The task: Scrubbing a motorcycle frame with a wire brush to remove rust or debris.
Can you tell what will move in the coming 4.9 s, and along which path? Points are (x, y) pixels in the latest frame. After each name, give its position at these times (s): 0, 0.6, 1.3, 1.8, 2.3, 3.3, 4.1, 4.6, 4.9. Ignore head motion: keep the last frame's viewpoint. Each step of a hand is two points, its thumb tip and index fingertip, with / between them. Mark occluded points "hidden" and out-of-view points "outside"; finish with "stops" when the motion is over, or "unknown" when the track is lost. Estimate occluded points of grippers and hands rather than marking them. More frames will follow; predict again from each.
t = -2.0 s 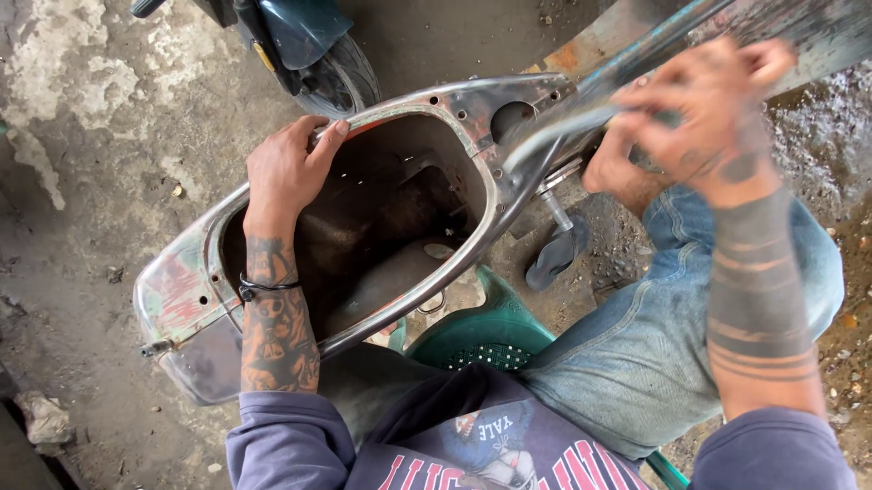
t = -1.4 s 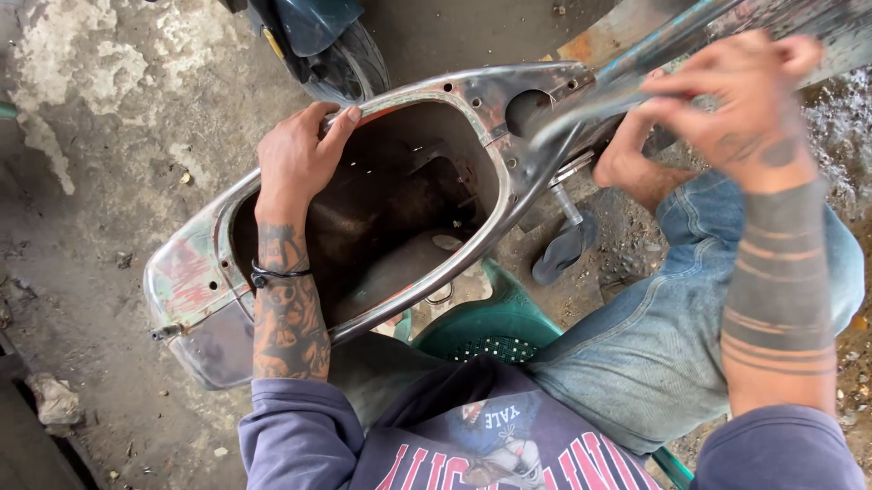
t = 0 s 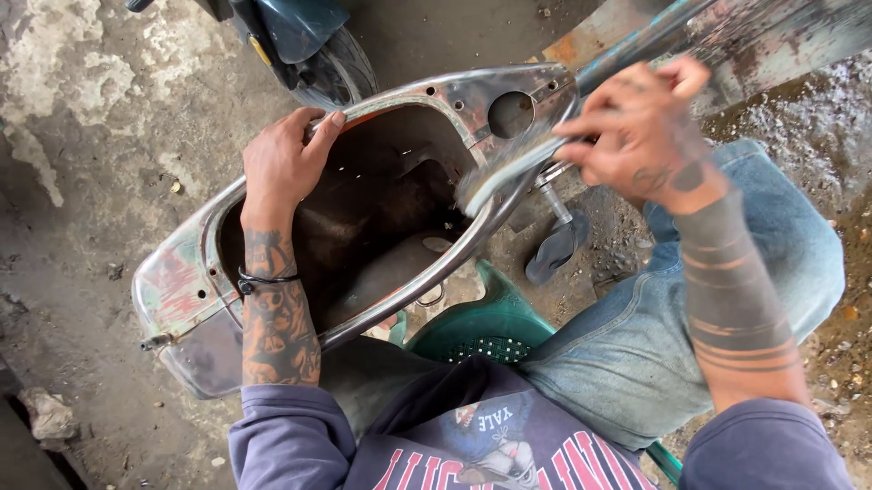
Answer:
wire brush with red handle: (542, 151) (581, 103) (582, 89) (520, 162) (535, 127) (516, 168) (522, 152) (574, 90) (543, 124)
right hand: (582, 140)/(580, 128) (616, 112)/(616, 94) (601, 113)/(600, 96) (555, 142)/(558, 128) (553, 150)/(556, 130) (546, 155)/(551, 139) (554, 161)/(553, 142) (584, 115)/(588, 95) (562, 149)/(563, 129)

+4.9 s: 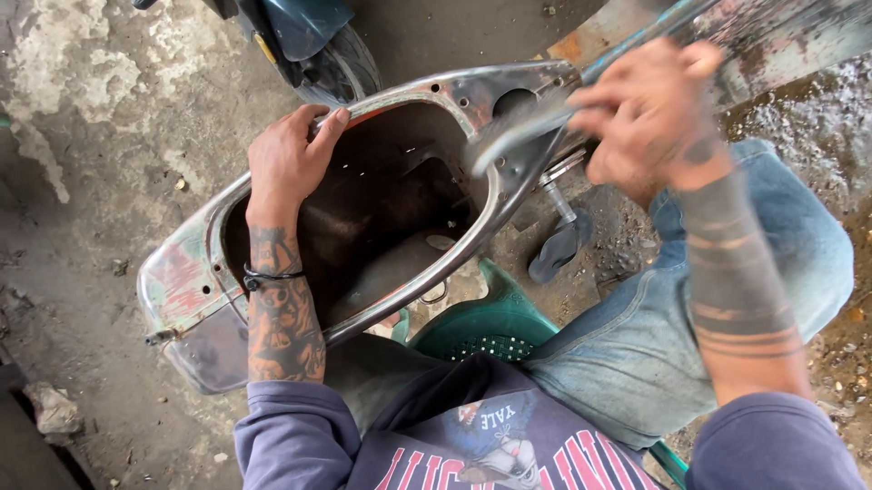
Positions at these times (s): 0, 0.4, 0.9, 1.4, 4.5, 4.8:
wire brush with red handle: (552, 122) (591, 81) (556, 118) (515, 172) (544, 107) (558, 117)
left hand: (343, 115)/(326, 116) (343, 114)/(327, 114) (338, 118)/(322, 118) (332, 116)/(317, 119) (325, 126)/(308, 124) (325, 121)/(311, 121)
right hand: (571, 147)/(572, 128) (596, 112)/(598, 91) (578, 123)/(586, 101) (547, 164)/(550, 142) (580, 137)/(580, 123) (596, 148)/(592, 137)

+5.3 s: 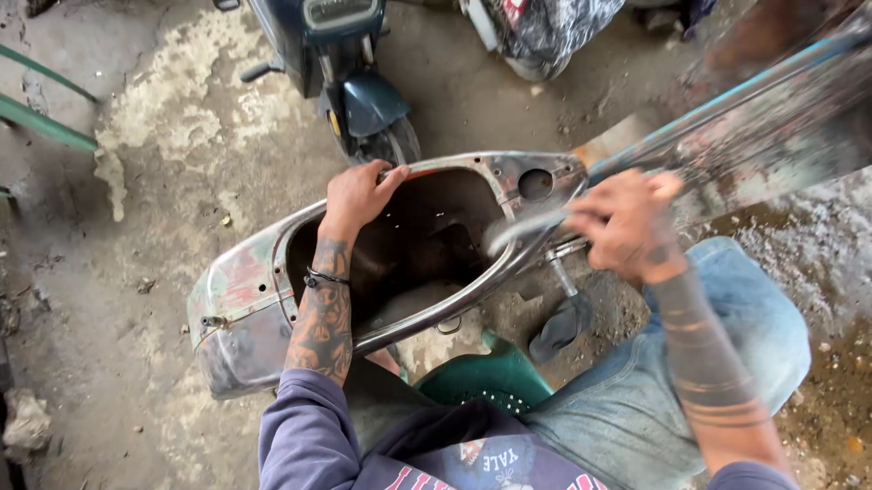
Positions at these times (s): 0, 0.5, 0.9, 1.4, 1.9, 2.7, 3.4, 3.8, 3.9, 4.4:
wire brush with red handle: (552, 219) (586, 206) (668, 189) (667, 187) (673, 216) (605, 172) (567, 194) (579, 182) (564, 176) (547, 195)
left hand: (405, 170)/(391, 171) (410, 169)/(390, 179) (409, 159)/(394, 164) (403, 161)/(389, 162) (409, 171)/(394, 174) (478, 280)/(457, 255) (494, 304)/(477, 298) (493, 292)/(480, 283) (488, 287)/(479, 276) (477, 293)/(459, 292)
right hand: (588, 223)/(578, 218) (617, 217)/(617, 212) (684, 215)/(666, 213) (679, 248)/(675, 185) (670, 279)/(675, 228) (615, 234)/(617, 183) (589, 241)/(584, 202) (600, 214)/(594, 178) (586, 199)/(580, 165) (577, 226)/(564, 188)

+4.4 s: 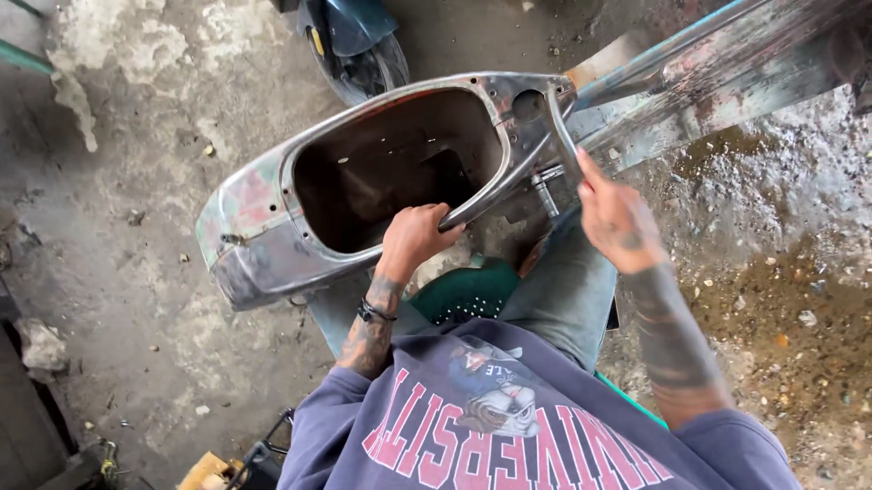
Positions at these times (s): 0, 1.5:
wire brush with red handle: (565, 143) (592, 123)
left hand: (463, 229)/(443, 225) (470, 247)/(445, 240)
right hand: (586, 183)/(584, 141) (595, 178)/(604, 139)

